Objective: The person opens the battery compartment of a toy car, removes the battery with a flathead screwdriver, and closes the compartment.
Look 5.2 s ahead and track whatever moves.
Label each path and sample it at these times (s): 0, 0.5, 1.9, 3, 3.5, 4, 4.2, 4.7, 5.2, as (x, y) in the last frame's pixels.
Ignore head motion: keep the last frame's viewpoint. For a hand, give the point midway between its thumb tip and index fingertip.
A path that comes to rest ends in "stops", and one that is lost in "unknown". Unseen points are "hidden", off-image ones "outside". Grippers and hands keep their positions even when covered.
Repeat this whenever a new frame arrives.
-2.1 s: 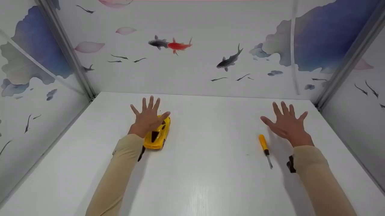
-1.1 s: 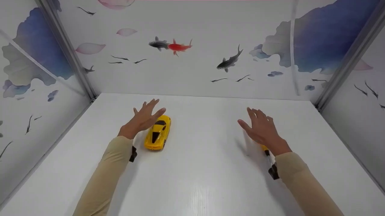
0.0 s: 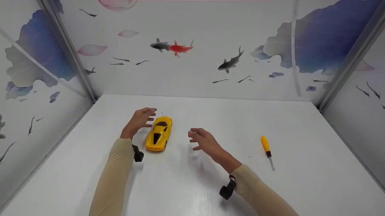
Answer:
yellow toy car: (159, 134) (159, 134) (159, 136) (168, 136) (177, 134) (189, 131) (193, 129) (204, 130) (214, 133)
left hand: (159, 111) (160, 115) (162, 122) (161, 123) (166, 124) (176, 123) (177, 122) (186, 124) (195, 128)
right hand: (192, 131) (182, 137) (172, 143) (181, 144) (197, 142) (212, 135) (217, 132) (231, 128) (240, 126)

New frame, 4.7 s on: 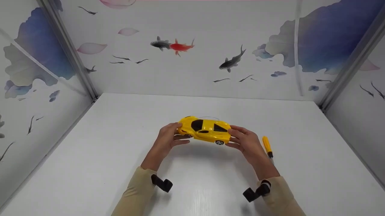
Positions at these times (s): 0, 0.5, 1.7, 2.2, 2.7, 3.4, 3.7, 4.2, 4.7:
yellow toy car: (205, 130) (215, 133) (218, 135) (218, 133) (218, 129) (219, 131) (218, 132) (218, 132) (215, 135)
left hand: (187, 124) (196, 128) (205, 136) (205, 133) (203, 131) (203, 134) (202, 133) (199, 129) (196, 127)
right hand: (232, 128) (241, 127) (245, 128) (245, 127) (243, 125) (243, 128) (243, 127) (242, 127) (235, 131)

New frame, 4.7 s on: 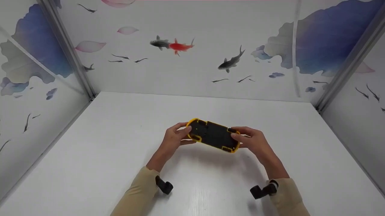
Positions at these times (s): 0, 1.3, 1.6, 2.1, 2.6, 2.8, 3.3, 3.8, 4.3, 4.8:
yellow toy car: (214, 135) (212, 138) (210, 138) (211, 142) (211, 148) (210, 149) (210, 152) stops
black battery cover: (215, 136) (212, 139) (210, 139) (211, 143) (211, 148) stops
left hand: (195, 127) (201, 129) (201, 132) (202, 136) (203, 140) (203, 141) (203, 144) stops
right hand: (234, 131) (222, 138) (220, 138) (221, 137) (218, 142) (217, 144) (218, 147) (218, 148) (218, 147) (219, 144)

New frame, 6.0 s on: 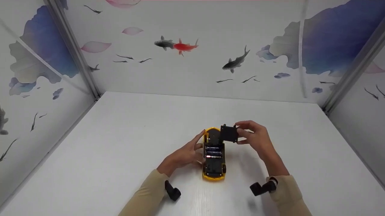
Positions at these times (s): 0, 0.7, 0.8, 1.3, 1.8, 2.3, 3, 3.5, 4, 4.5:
black battery cover: (229, 134) (243, 134) (243, 135) (244, 141) (244, 141) (241, 142) stops
yellow-handled screwdriver: (272, 154) (272, 154) (272, 154) (272, 154) (272, 154) (272, 154) (272, 154) (269, 154) (262, 144) (250, 139)
right hand: (240, 128) (255, 131) (255, 133) (255, 138) (255, 138) (260, 133) (269, 140) (267, 144) (260, 133) (253, 126)

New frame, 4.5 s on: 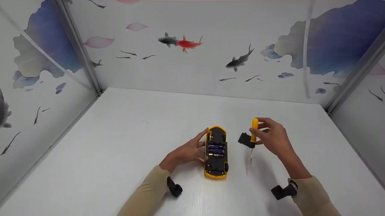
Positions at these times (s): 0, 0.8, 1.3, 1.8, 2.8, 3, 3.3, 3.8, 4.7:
yellow-handled screwdriver: (253, 138) (239, 133) (237, 134) (237, 135) (240, 138) (240, 138) (240, 138) (240, 138) (245, 143)
right hand: (255, 125) (246, 123) (244, 126) (244, 128) (245, 134) (245, 134) (244, 134) (243, 136) (253, 140)

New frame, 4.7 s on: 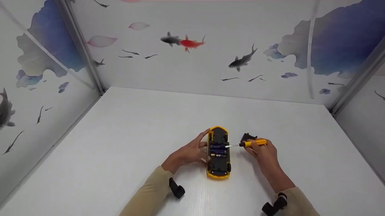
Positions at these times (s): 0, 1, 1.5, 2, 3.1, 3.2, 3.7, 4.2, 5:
yellow-handled screwdriver: (248, 144) (248, 140) (241, 139) (243, 139) (248, 140) (248, 140) (249, 141) (245, 142) (249, 144)
right hand: (255, 140) (255, 135) (247, 136) (248, 136) (256, 136) (256, 135) (256, 135) (250, 136) (256, 139)

